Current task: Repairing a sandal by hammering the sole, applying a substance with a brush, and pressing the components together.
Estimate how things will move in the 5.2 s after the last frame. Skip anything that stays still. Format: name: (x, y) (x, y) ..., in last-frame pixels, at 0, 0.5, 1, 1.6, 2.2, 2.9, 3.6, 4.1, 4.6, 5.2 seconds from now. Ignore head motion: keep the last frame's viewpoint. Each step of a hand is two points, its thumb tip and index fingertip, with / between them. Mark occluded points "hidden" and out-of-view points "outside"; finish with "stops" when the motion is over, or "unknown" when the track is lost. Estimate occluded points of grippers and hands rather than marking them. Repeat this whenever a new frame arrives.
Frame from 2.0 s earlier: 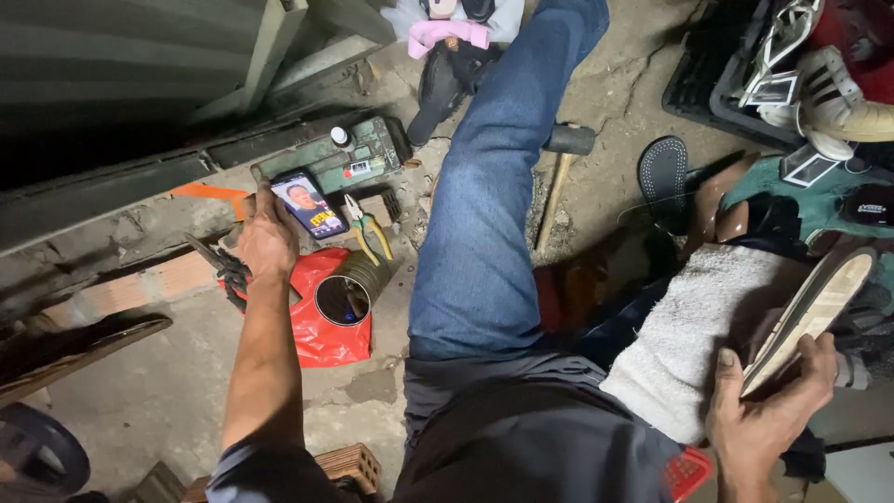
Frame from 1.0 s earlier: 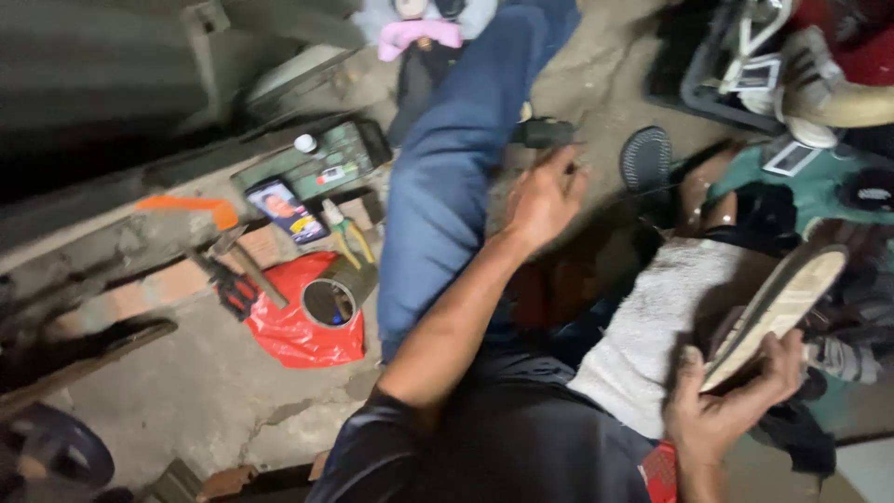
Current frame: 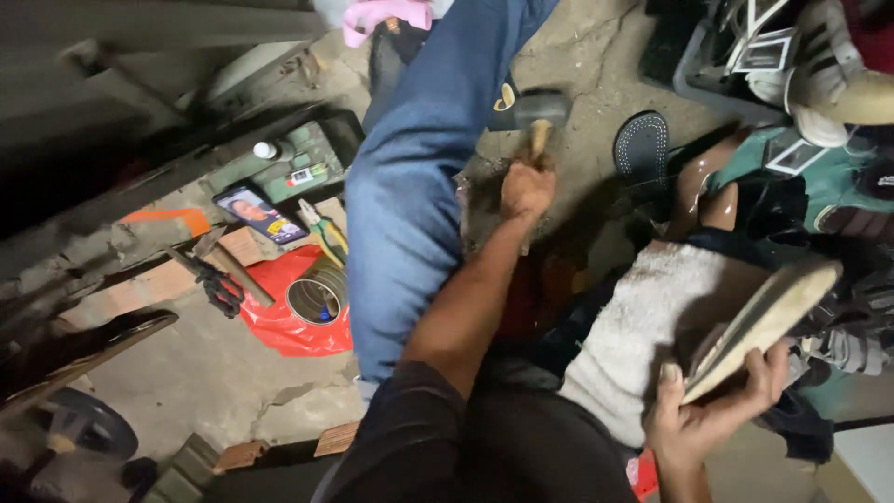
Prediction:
black rubber mallet with wooden handle: (538, 134) (572, 383) (598, 467) (627, 353) (651, 371) (631, 377) (658, 393) (656, 373) (658, 386) (646, 398)
brown-strapped sandal with cream sole: (757, 330) (705, 368) (663, 413) (670, 406) (673, 399) (667, 398) (722, 370) (786, 320) (802, 351) (858, 361)
left hand: (548, 169)/(534, 177) (574, 399)/(567, 342) (612, 479)/(611, 444) (634, 365)/(632, 338) (640, 376)/(656, 343) (625, 388)/(631, 347) (648, 402)/(652, 351) (648, 385)/(656, 333) (650, 396)/(658, 337) (635, 404)/(647, 366)
right hand: (676, 367)/(745, 351) (659, 402)/(753, 364) (600, 421)/(729, 376) (619, 421)/(740, 370) (685, 412)/(715, 381) (676, 410)/(706, 384) (731, 384)/(775, 366) (794, 335)/(842, 331) (787, 357)/(830, 314) (862, 365)/outside

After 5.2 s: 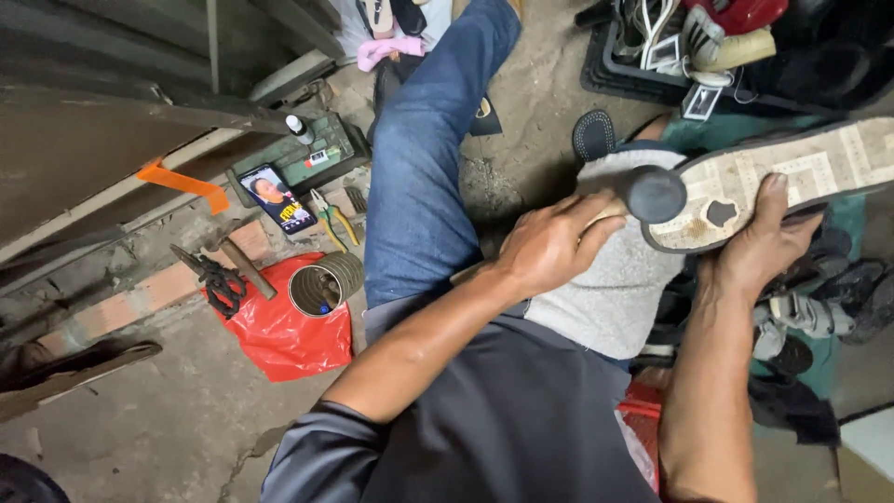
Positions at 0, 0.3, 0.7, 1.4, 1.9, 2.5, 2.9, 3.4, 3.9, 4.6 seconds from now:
black rubber mallet with wooden handle: (622, 207) (627, 214) (618, 228) (644, 212) (619, 210) (616, 208) (618, 204) (643, 203) (621, 229) (652, 184)
brown-strapped sandal with cream sole: (775, 184) (777, 186) (782, 194) (772, 201) (744, 217) (724, 194) (723, 236) (713, 267) (699, 269) (689, 226)
left hand: (616, 225)/(621, 204) (624, 234)/(626, 212) (623, 237)/(624, 213) (640, 234)/(646, 196) (618, 230)/(614, 193) (618, 230)/(612, 190) (617, 225)/(614, 183) (638, 230)/(640, 188) (616, 247)/(619, 216) (646, 209)/(654, 170)
right hand: (777, 180)/(808, 172) (776, 187)/(800, 185) (777, 187)/(813, 191) (779, 212)/(761, 220) (749, 238)/(709, 241) (776, 175)/(791, 156) (737, 231)/(767, 220) (726, 272)/(743, 269) (708, 276)/(727, 275) (695, 231)/(711, 235)

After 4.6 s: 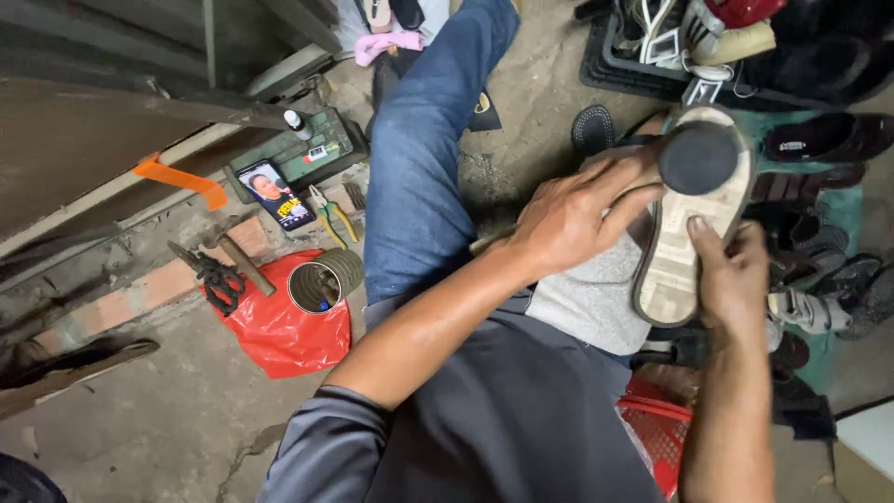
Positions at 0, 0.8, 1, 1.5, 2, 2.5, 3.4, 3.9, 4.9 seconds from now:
black rubber mallet with wooden handle: (657, 175) (639, 184) (622, 182) (629, 194) (650, 201) (627, 217) (626, 239) (628, 232) (618, 227)
brown-strapped sandal with cream sole: (691, 218) (696, 193) (698, 180) (705, 181) (737, 157) (746, 153) (753, 160) (763, 174) (748, 189)
left hand: (650, 200)/(659, 160) (634, 206)/(640, 175) (621, 200)/(627, 177) (629, 213)/(629, 182) (645, 222)/(647, 189) (621, 236)/(622, 193) (618, 254)/(623, 226) (619, 252)/(625, 221) (616, 247)/(616, 211)
right hand: (697, 223)/(713, 227) (706, 200)/(716, 220) (707, 189)/(717, 195) (716, 159)/(777, 187) (748, 151)/(763, 151) (762, 150)/(785, 143) (768, 160)/(798, 159) (767, 174)/(781, 182) (754, 192)/(772, 178)

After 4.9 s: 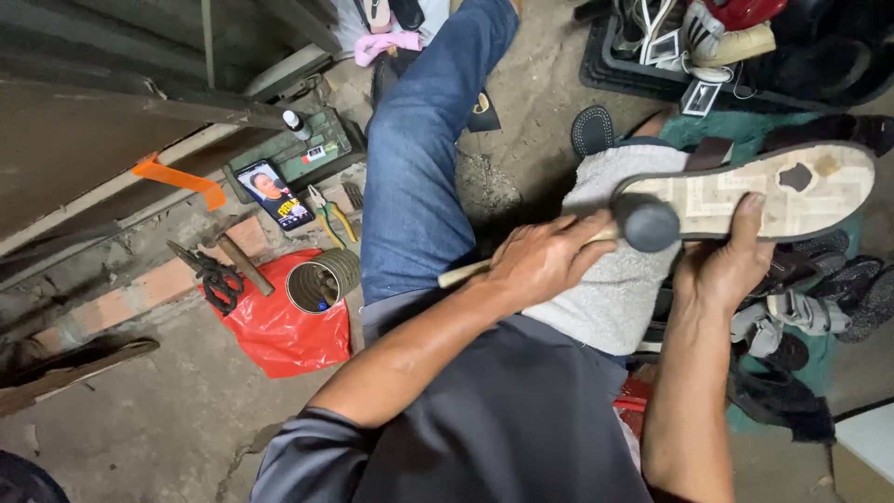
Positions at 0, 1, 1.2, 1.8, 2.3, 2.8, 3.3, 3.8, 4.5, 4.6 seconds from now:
black rubber mallet with wooden handle: (613, 232) (601, 214) (607, 212) (618, 220) (615, 214) (622, 203) (648, 194) (628, 200) (616, 220) (635, 235)
brown-strapped sandal with cream sole: (743, 194) (699, 254) (698, 264) (690, 259) (698, 268) (683, 230) (706, 201) (701, 168) (741, 143) (745, 137)
left hand: (611, 251)/(611, 216) (597, 234)/(596, 193) (605, 231)/(603, 193) (619, 236)/(619, 203) (613, 232)/(616, 203) (619, 221)/(629, 194) (635, 217)/(644, 178) (633, 218)/(640, 181) (610, 240)/(610, 205) (623, 253)/(636, 230)
right hand: (749, 198)/(768, 184) (699, 231)/(725, 204) (703, 243)/(709, 217) (700, 228)/(717, 220) (710, 267)/(723, 219) (697, 230)/(725, 197) (701, 211)/(754, 179) (710, 180)/(775, 157) (736, 155)/(803, 136) (742, 153)/(802, 135)

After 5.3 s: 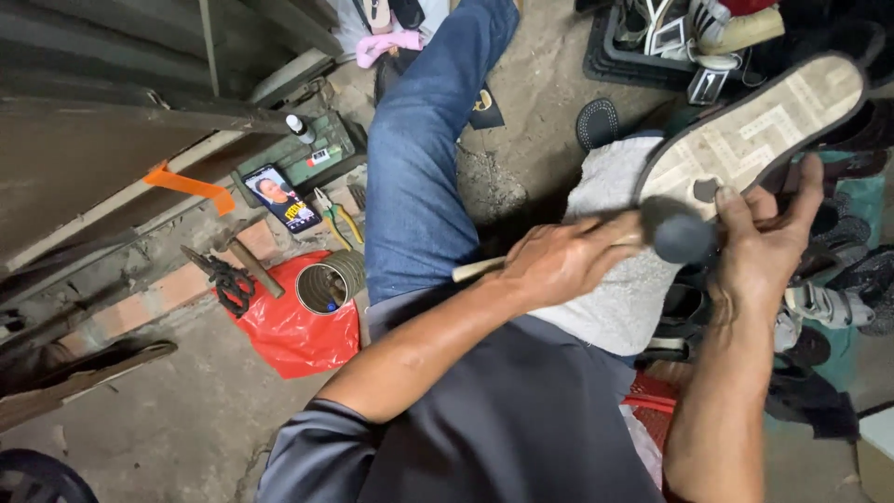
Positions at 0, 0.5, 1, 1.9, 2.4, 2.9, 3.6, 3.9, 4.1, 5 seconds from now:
black rubber mallet with wooden handle: (644, 238) (635, 237) (640, 213) (641, 210) (632, 211) (645, 215) (630, 216) (650, 199) (675, 243) (651, 227)
brown-strapped sandal with cream sole: (747, 145) (746, 145) (773, 164) (733, 206) (716, 233) (692, 232) (689, 226) (718, 176) (656, 162) (671, 196)
left hand: (630, 256)/(644, 214) (624, 256)/(633, 216) (634, 232)/(639, 198) (635, 231)/(634, 192) (624, 230)/(627, 189) (637, 236)/(642, 196) (623, 237)/(626, 198) (637, 224)/(639, 183) (669, 256)/(683, 211) (650, 237)/(657, 201)
right hand: (725, 194)/(812, 159) (807, 107)/(793, 111) (826, 160)/(813, 146) (796, 258)/(784, 241) (746, 301)/(758, 275) (708, 298)/(700, 280) (695, 293)/(686, 267) (697, 260)/(705, 247) (651, 253)/(663, 245) (659, 272)/(690, 251)

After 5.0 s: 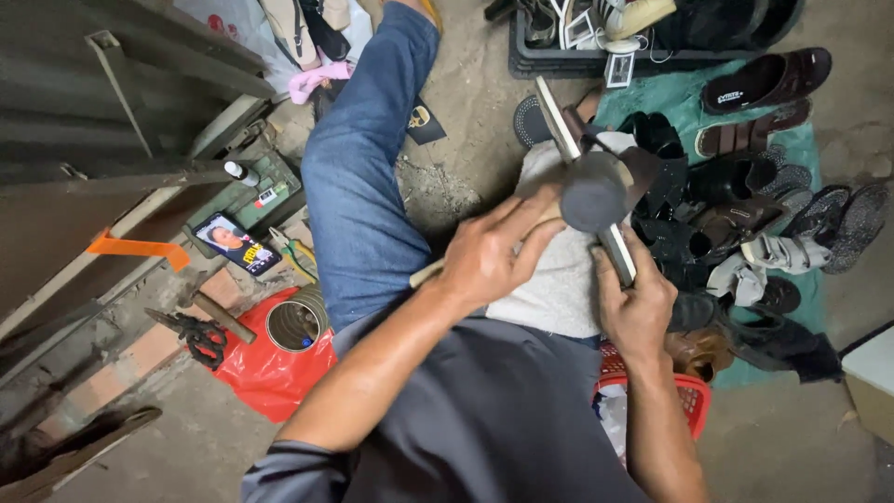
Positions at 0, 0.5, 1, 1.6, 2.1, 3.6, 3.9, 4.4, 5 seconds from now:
black rubber mallet with wooden handle: (562, 212) (532, 172) (554, 186) (525, 157) (527, 159) (625, 240) (607, 230) (609, 236) (598, 220)
brown-strapped sandal with cream sole: (592, 179) (605, 206) (618, 216) (603, 180) (628, 178) (640, 203) (661, 216) (673, 226) (685, 229)
left hand: (563, 222)/(562, 187) (541, 195)/(541, 163) (550, 211)/(554, 181) (522, 195)/(538, 176) (525, 197)/(543, 180) (604, 278)/(633, 235) (598, 268)/(626, 220) (598, 270)/(628, 238) (588, 256)/(613, 222)
right hand: (597, 252)/(620, 227) (607, 278)/(630, 260) (626, 273)/(726, 219) (583, 189)/(608, 169) (614, 193)/(643, 169) (681, 229)/(728, 204) (689, 228)/(738, 210) (700, 254)/(742, 233) (714, 244)/(760, 235)

